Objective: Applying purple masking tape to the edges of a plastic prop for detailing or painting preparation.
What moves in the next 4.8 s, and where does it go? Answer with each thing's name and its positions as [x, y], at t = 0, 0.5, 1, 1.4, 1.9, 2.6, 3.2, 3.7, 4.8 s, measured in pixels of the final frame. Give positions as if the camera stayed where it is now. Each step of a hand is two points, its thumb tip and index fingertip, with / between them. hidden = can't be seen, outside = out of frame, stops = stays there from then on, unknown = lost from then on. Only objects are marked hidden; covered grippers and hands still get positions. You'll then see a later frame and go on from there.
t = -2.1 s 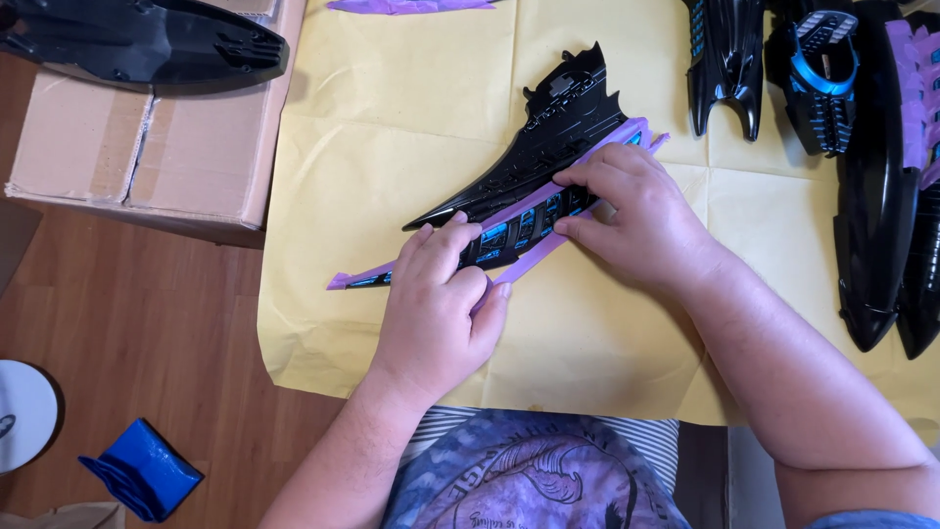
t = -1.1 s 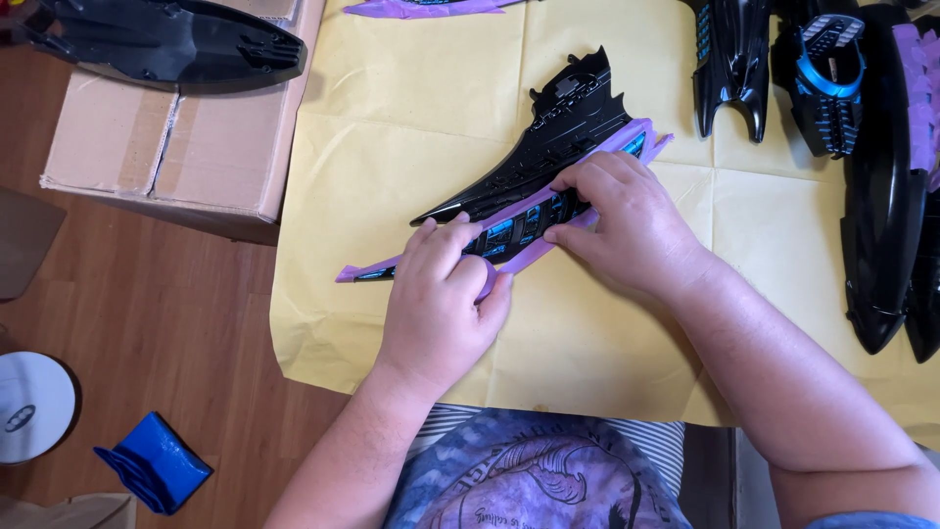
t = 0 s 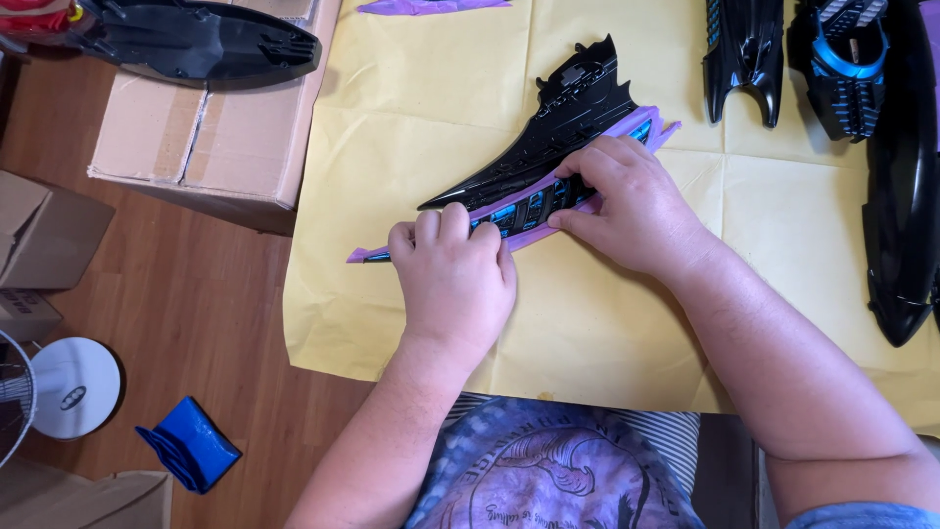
left hand: [495, 245]/[483, 246] [497, 246]/[487, 240] [494, 244]/[487, 240] [491, 243]/[488, 238] [493, 247]/[490, 241] [489, 262]/[472, 258] [468, 252]/[458, 247] [466, 251]/[459, 243] [456, 262]/[436, 262]
right hand: [555, 217]/[561, 172] [544, 227]/[564, 174] [543, 224]/[562, 174] [529, 237]/[565, 175] [523, 235]/[559, 182] [520, 238]/[555, 189] [517, 239]/[554, 188] [514, 239]/[553, 187] [480, 237]/[480, 215]

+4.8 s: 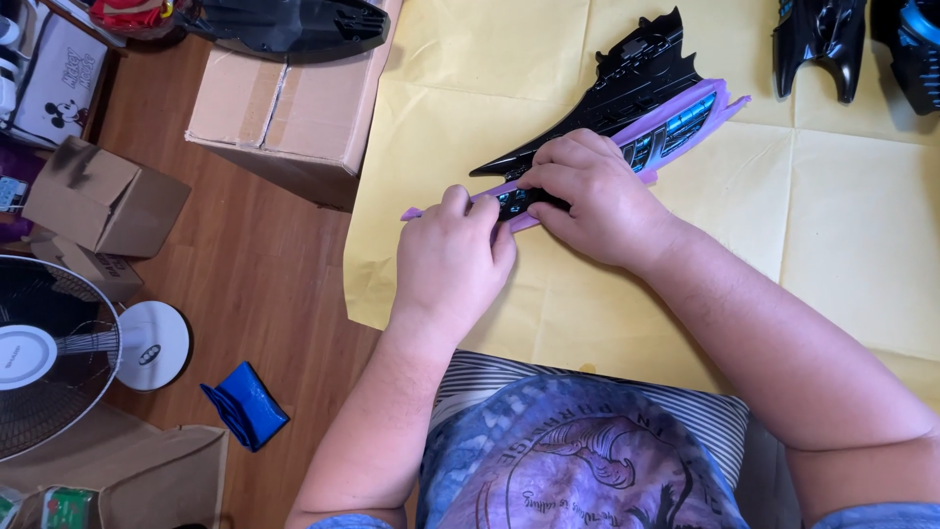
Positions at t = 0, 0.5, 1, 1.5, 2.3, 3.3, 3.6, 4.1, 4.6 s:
left hand: [506, 227]/[486, 227] [488, 222]/[478, 220] [487, 219]/[480, 220] [486, 219]/[479, 220] [472, 230]/[453, 225] [460, 220]/[449, 222] [461, 219]/[449, 222] [460, 222]/[444, 224] [434, 227]/[418, 229]
right hand: [530, 206]/[531, 184] [529, 204]/[528, 183] [528, 205]/[529, 184] [514, 205]/[527, 186] [506, 214]/[520, 189] [503, 212]/[521, 191] [492, 214]/[511, 191] [476, 215]/[486, 201] [475, 213]/[485, 197]

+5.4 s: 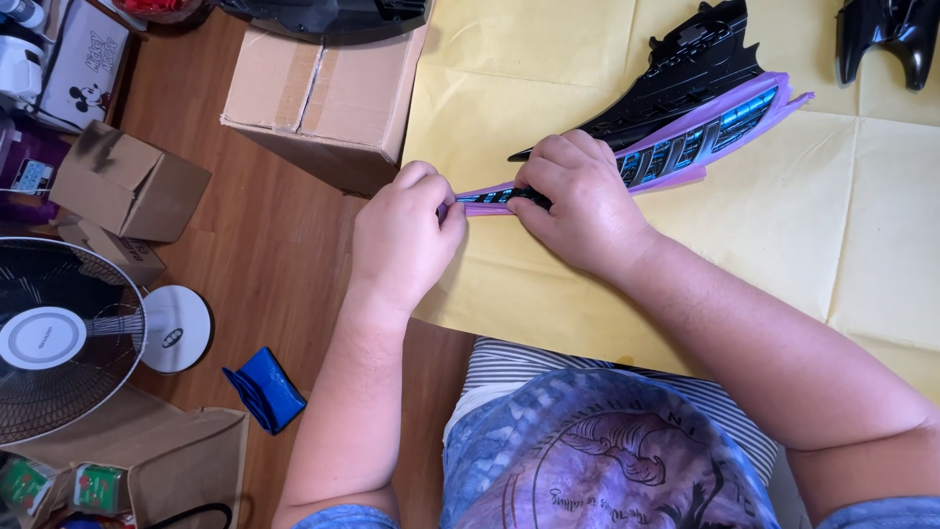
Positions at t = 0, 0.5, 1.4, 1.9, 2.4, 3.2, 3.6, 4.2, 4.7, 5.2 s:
purple masking tape roll: [442, 212] [435, 206] [437, 204] [429, 208] [424, 200] [422, 199] [421, 196] [424, 197] [415, 178] [405, 157]
left hand: [461, 210]/[448, 212] [457, 208]/[447, 211] [460, 208]/[448, 212] [449, 211]/[436, 211] [446, 202]/[435, 205] [443, 203]/[433, 210] [445, 199]/[436, 207] [443, 198]/[435, 207] [430, 202]/[422, 203] [429, 202]/[415, 215]
right hand: [515, 202]/[524, 188] [514, 200]/[525, 188] [477, 200]/[491, 194] [475, 195]/[488, 201] [477, 193]/[488, 200] [477, 194]/[488, 201] [478, 194]/[489, 202] [458, 192]/[475, 197] [456, 189]/[477, 196] [446, 194]/[468, 193]

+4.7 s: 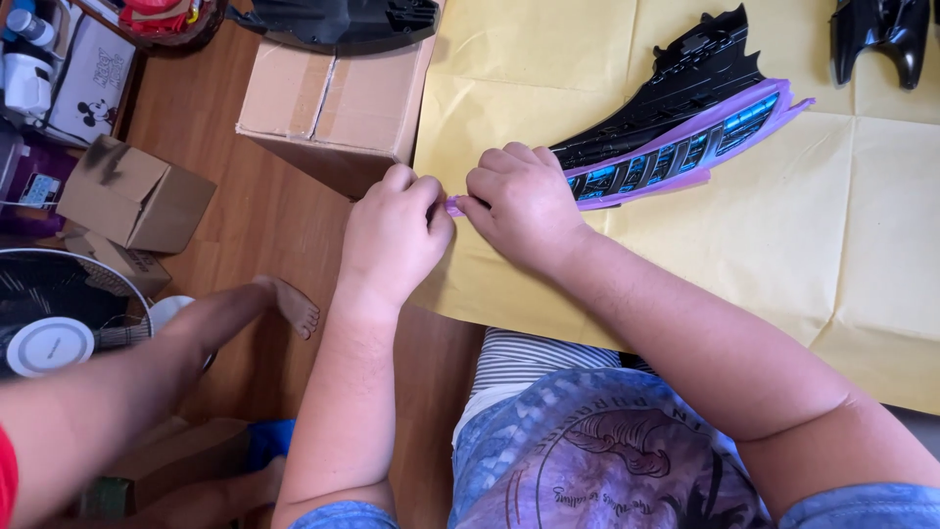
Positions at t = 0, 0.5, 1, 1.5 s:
purple masking tape roll: [426, 186] [417, 165] [407, 143] [506, 124]
left hand: [440, 209]/[432, 210] [439, 210]/[425, 221] [430, 142]/[428, 129] [476, 137]/[490, 119]
right hand: [465, 197]/[485, 203] [455, 201]/[476, 200] [451, 200]/[474, 199] [594, 174]/[592, 131]

